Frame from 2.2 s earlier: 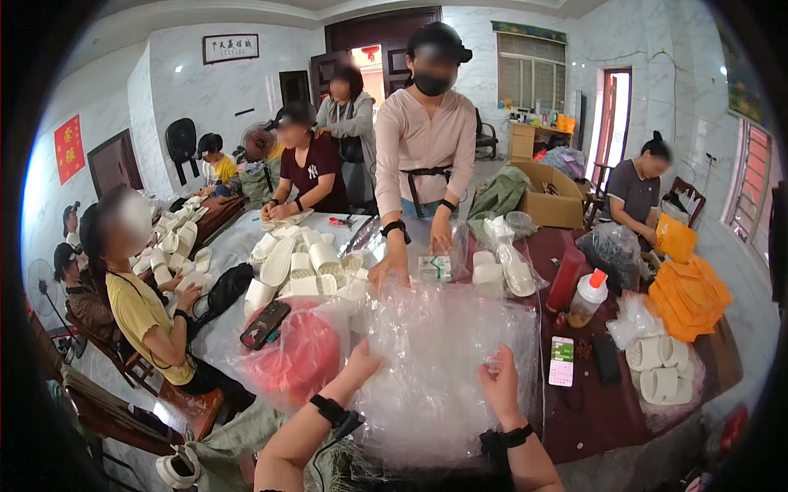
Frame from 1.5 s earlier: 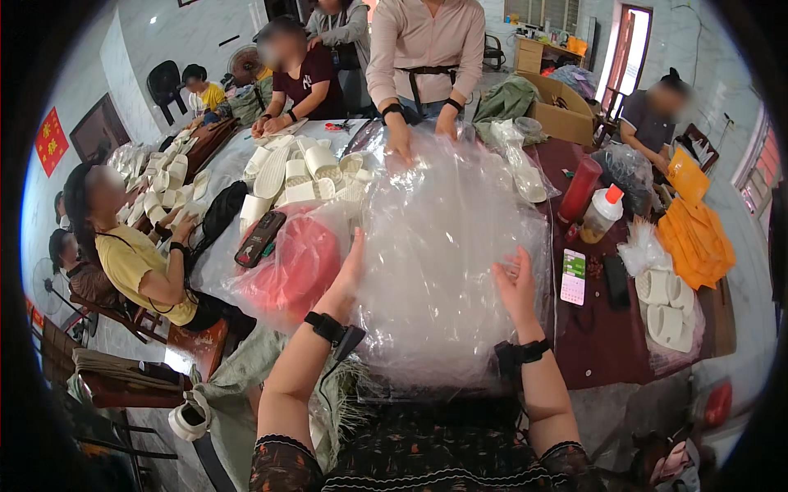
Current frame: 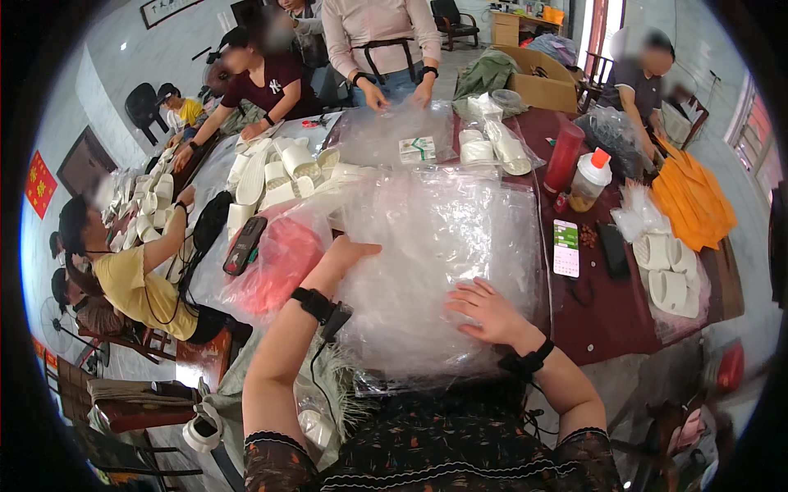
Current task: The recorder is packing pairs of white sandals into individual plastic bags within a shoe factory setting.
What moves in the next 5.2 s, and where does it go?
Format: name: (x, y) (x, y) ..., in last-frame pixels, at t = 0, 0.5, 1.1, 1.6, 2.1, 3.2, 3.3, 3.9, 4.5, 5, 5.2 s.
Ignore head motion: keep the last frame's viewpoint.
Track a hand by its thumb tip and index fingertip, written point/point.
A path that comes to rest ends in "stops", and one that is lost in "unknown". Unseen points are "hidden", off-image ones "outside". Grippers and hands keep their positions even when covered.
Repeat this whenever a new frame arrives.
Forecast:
stack of clear plastic bags: (431, 271) (426, 247) (430, 297) (423, 229) (436, 268) (431, 279) (428, 280) (436, 275) (427, 282) stops
left hand: (381, 247)/(373, 247) (376, 235)/(372, 225) (368, 230)/(367, 189) (313, 234)/(352, 232) (372, 275)/(375, 275) (354, 301)/(336, 275) (366, 306)/(342, 275) (404, 369)/(415, 307) (428, 334)/(418, 292) (424, 357)/(425, 301) (364, 233)/(357, 205)
right hand: (462, 328)/(448, 306) (461, 331)/(451, 293) (494, 241)/(481, 224) (493, 191)/(484, 179) (479, 259)/(494, 242) (484, 263)/(524, 236) (475, 270)/(511, 240) (515, 275)/(529, 260) (492, 303)/(509, 272) (446, 328)/(448, 296) (446, 328)/(449, 297)

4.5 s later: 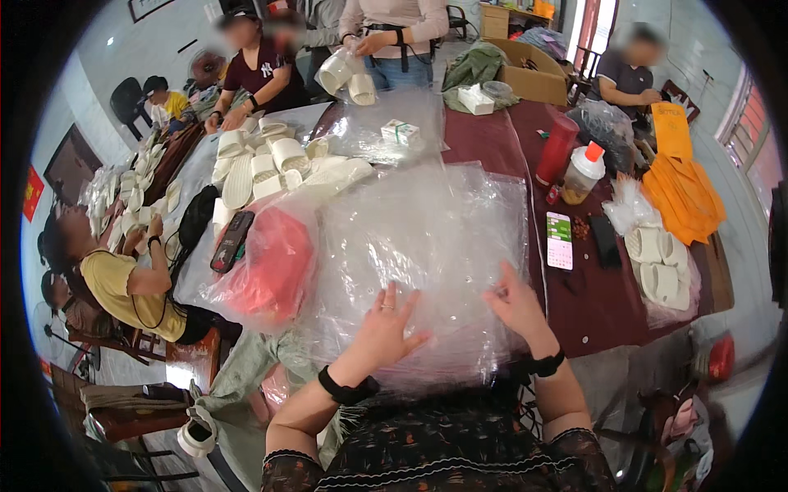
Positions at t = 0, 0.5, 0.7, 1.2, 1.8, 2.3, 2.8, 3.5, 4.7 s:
white sandal: (339, 176) (339, 176) (339, 176) (338, 175) (301, 88) (396, 145) (471, 247) (471, 247) (424, 305)
white sandal: hidden hidden hidden hidden (301, 162) (391, 249) (420, 260) (420, 260) (415, 254)
left hand: (424, 329)/(412, 287) (421, 353)/(420, 296) (356, 227)/(349, 198) (324, 201)/(318, 189) (260, 127)/(256, 120) (309, 114)/(313, 98) (422, 232)/(419, 203) (418, 346)/(417, 308) (419, 345)/(418, 304)
right hand: (487, 296)/(504, 265) (441, 322)/(443, 290) (441, 323)/(444, 291) (440, 328)/(444, 297) (440, 327)/(444, 297) (431, 321)/(436, 290) (435, 323)/(440, 293) (488, 287)/(495, 266) (431, 290)/(419, 275)

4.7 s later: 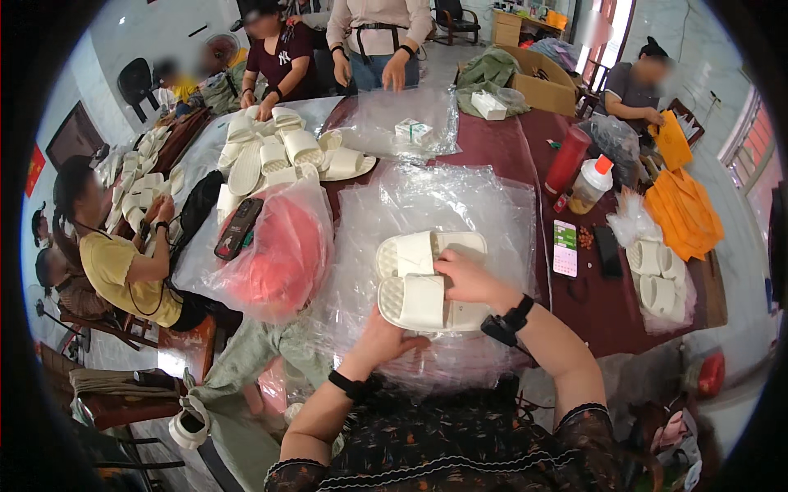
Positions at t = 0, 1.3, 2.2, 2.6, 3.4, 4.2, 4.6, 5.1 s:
white sandal: (431, 304) (564, 271) (519, 278) (459, 371) (437, 284) (396, 250) stops
white sandal: (427, 252) (525, 247) (503, 235) (464, 316) (485, 268) (441, 240) stops
clear plastic bag: hidden (427, 267) (426, 263) (434, 255) (449, 261) (429, 255) stops
left hand: (425, 343)/(427, 302) (431, 338)/(426, 291) (419, 307)/(420, 298) (409, 276)/(414, 279) (465, 313)/(483, 304) (367, 308)/(357, 291) (378, 319)/(362, 282) (366, 317)/(364, 305)
right hand: (440, 289)/(429, 273) (535, 267)/(530, 257) (528, 272)/(525, 267) (483, 357)/(480, 340) (464, 299)/(473, 295) (482, 378)/(475, 365) (495, 290)/(500, 273) (504, 293)/(499, 289)

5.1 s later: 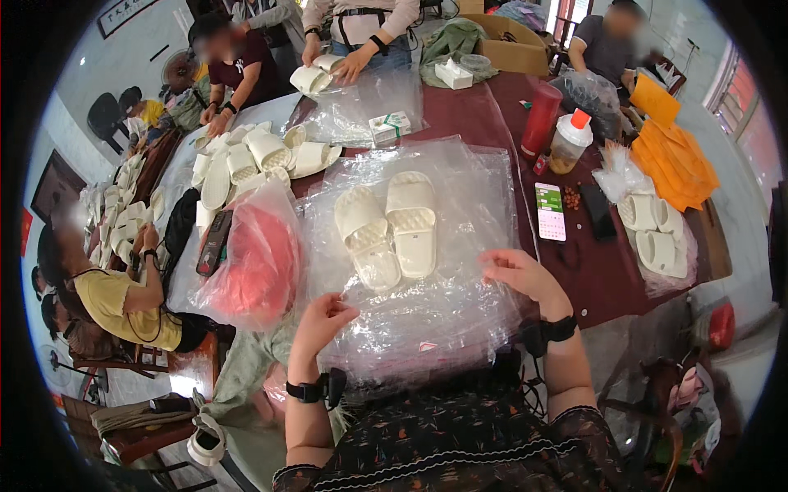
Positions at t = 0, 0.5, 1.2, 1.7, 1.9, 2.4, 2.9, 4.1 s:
white sandal: (367, 237) (360, 229) (368, 241) (375, 232) (379, 234) (390, 231) (321, 252) hidden
white sandal: (412, 223) (408, 220) (413, 226) (422, 221) (423, 220) (396, 228) (362, 239) hidden
clear plastic bag: (406, 240) (394, 228) (396, 236) (403, 225) (403, 225) (387, 229) (331, 244) hidden
left hand: (350, 311)/(348, 299) (317, 273)/(322, 273) (350, 292)/(341, 298) (358, 263)/(351, 259) (389, 265)/(385, 268) (368, 270)/(385, 260) (331, 303)/(329, 283) (265, 430)/(236, 426)
right hand: (487, 268)/(482, 263) (479, 227)/(479, 227) (455, 271)/(468, 239) (421, 295)/(433, 262) (423, 297)/(431, 263) (420, 310)/(425, 277) (457, 279)/(455, 260) (430, 305)/(433, 276)

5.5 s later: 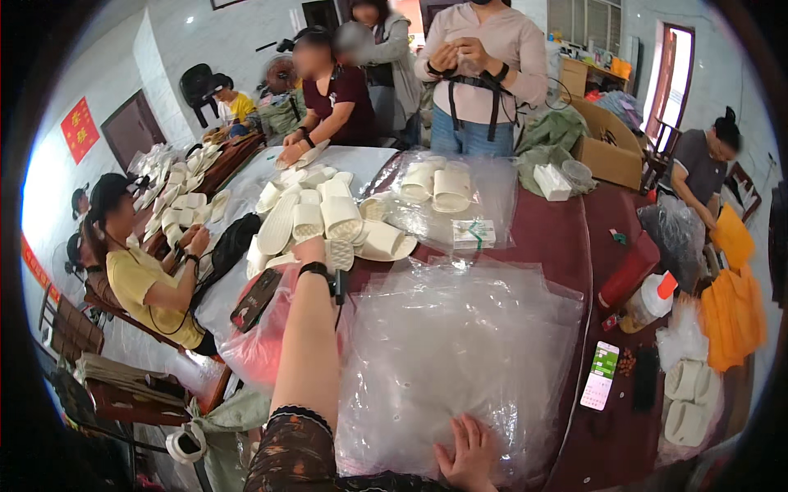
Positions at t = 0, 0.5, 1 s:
pair of white sandals: (318, 236) (369, 191) (447, 268)
left hand: (318, 237)/(312, 238) (336, 171)/(336, 182) (403, 247)/(409, 237)

